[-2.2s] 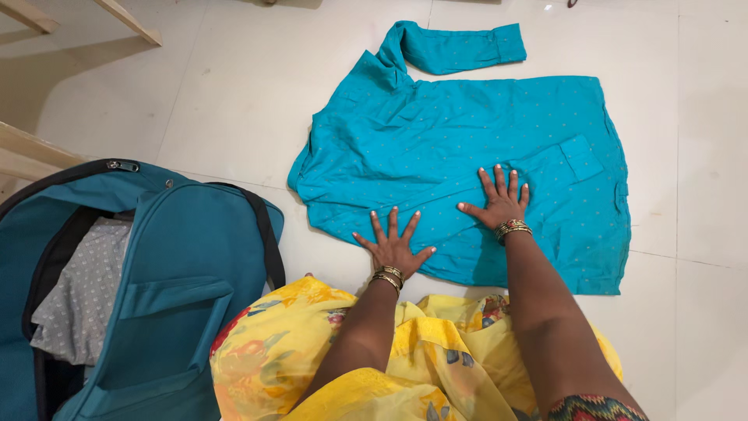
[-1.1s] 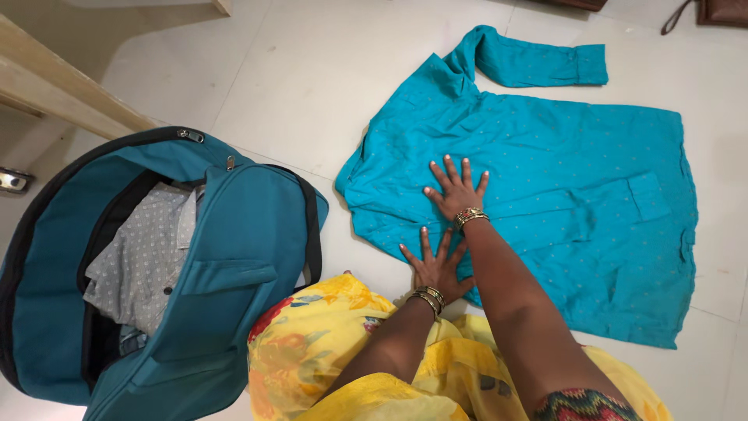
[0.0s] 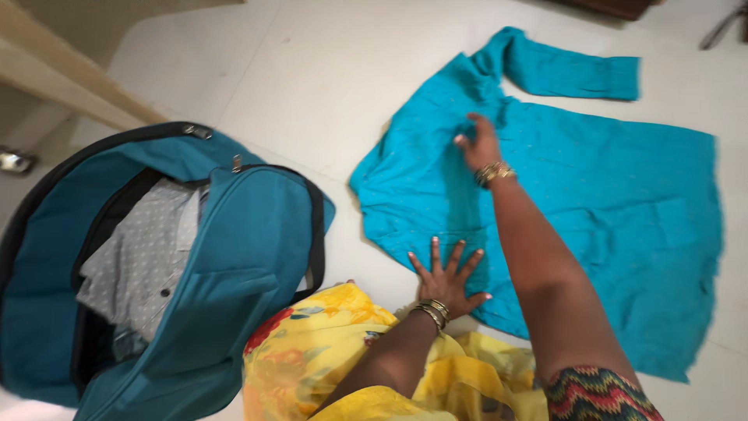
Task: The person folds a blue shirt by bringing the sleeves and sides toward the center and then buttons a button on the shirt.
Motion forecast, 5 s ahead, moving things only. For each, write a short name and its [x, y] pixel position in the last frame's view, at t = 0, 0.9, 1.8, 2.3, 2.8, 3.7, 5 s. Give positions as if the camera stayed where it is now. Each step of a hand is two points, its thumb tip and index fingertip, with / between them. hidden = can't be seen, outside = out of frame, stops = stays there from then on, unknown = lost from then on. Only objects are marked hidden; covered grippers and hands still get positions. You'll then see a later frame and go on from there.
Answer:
left hand: [490, 297]/[479, 249] [490, 296]/[478, 250] [415, 225]/[394, 200] [435, 196]/[425, 172] [439, 188]/[417, 146] [479, 299]/[488, 249] [480, 305]/[487, 252]
right hand: [458, 140]/[468, 120] [605, 327]/[632, 300] [626, 323]/[661, 301] [627, 325]/[661, 302] [630, 325]/[663, 302] [644, 323]/[682, 301] [636, 318]/[694, 273]

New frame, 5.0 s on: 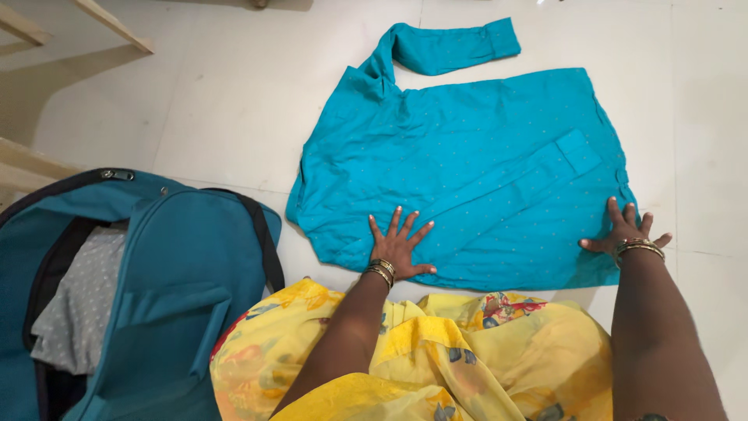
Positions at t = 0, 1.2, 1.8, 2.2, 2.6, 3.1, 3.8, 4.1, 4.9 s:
left hand: [435, 272]/[430, 222] [437, 278]/[434, 229] [428, 242]/[412, 205] [365, 188]/[330, 164] [364, 180]/[308, 156] [366, 178]/[308, 150] [416, 258]/[417, 212] [412, 261]/[413, 215] [359, 269]/[361, 237]
right hand: [576, 250]/[612, 197] [513, 179]/[532, 157] [428, 224]/[429, 193] [425, 217]/[428, 185] [422, 212]/[427, 180] [421, 208]/[427, 177] [422, 210]/[430, 180] [445, 203]/[456, 171] [559, 285]/[571, 241]

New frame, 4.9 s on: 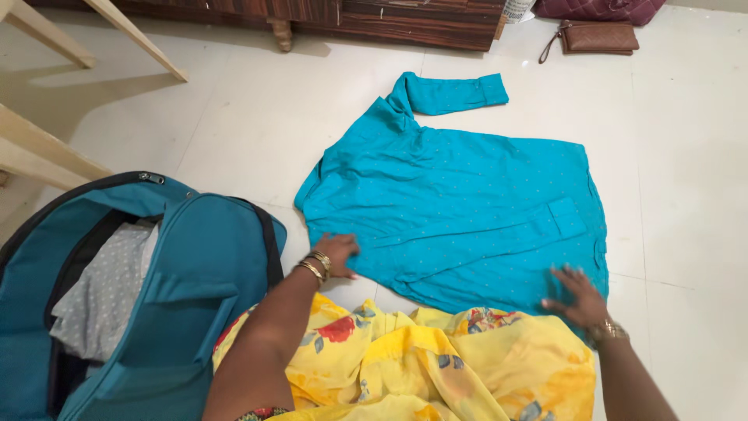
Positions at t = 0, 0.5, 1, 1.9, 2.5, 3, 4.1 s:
turquoise blue long-sleeved shirt: [456, 210] [451, 215] [450, 206] [462, 213] [464, 214] [454, 226] [454, 226]
left hand: [354, 281]/[357, 252] [338, 271]/[341, 260] [341, 240]/[339, 235] [346, 245]/[335, 238] [347, 242]/[333, 232] [405, 260]/[405, 230] [395, 254]/[380, 222]
right hand: [538, 304]/[549, 264] [576, 332]/[581, 318] [625, 233]/[630, 241] [623, 243]/[628, 251] [613, 242]/[621, 247] [479, 220]/[484, 210] [470, 269]/[466, 236]

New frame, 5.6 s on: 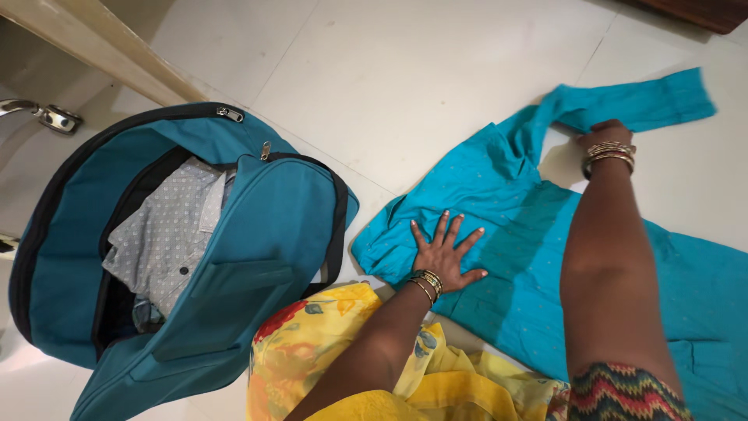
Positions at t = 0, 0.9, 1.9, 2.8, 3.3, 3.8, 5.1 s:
turquoise blue long-sleeved shirt: [547, 263] [558, 271] [546, 270] [585, 283] [558, 258] [551, 253] [592, 263]
left hand: [485, 275]/[481, 230] [489, 277]/[487, 231] [490, 267]/[478, 226] [508, 185]/[524, 174] [424, 173]/[473, 159] [405, 133]/[425, 139] [503, 252]/[497, 210]
right hand: [567, 134]/[598, 130] [737, 113]/outside [663, 368]/[690, 341] outside outside [619, 293]/[646, 267] [542, 252]/[586, 226]

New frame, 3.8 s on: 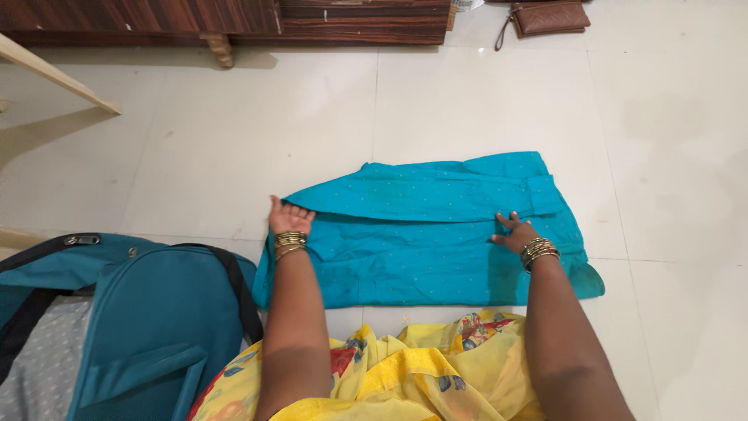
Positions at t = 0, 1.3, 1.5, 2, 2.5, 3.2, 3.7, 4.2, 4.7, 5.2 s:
left hand: [273, 193]/[295, 193] [389, 249]/[368, 219] [385, 252]/[367, 222] [369, 245]/[351, 218] [336, 244]/[316, 219] [338, 246]/[319, 222] [341, 258]/[322, 234] [328, 220]/[304, 205] [319, 209]/[294, 196] [352, 209]/[327, 189]
right hand: [488, 238]/[495, 211] [412, 233]/[430, 200] [376, 271]/[380, 237] [380, 261]/[387, 227] [422, 240]/[440, 210] [511, 243]/[525, 214] [525, 266]/[533, 237] [527, 268]/[534, 240] stops

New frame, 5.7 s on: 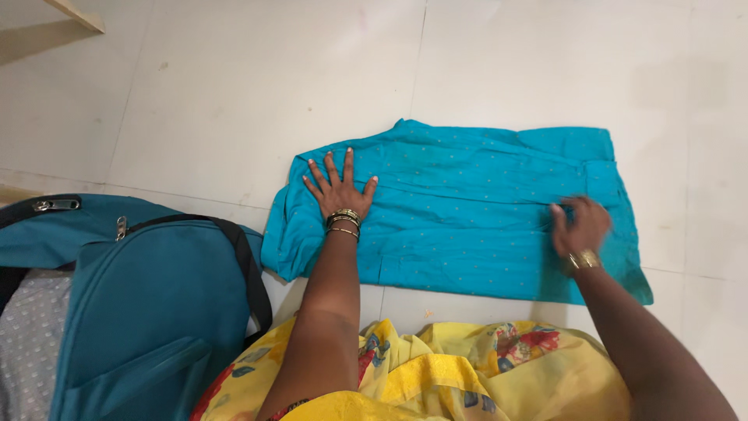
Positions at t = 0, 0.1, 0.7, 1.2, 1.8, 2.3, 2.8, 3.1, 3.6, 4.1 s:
left hand: [376, 179]/[348, 149] [376, 178]/[348, 149] [378, 181]/[349, 150] [378, 181]/[350, 150] [375, 180]/[349, 150] [376, 179]/[349, 148] [377, 164]/[355, 134] [406, 236]/[403, 195] [350, 233]/[348, 197] [352, 231]/[348, 195]
right hand: [551, 208]/[560, 203] [512, 187]/[522, 172] [563, 145]/[594, 125] [491, 163]/[512, 131] [407, 158]/[411, 128] [503, 170]/[527, 141] [505, 163]/[530, 137] [508, 162]/[533, 135] stops

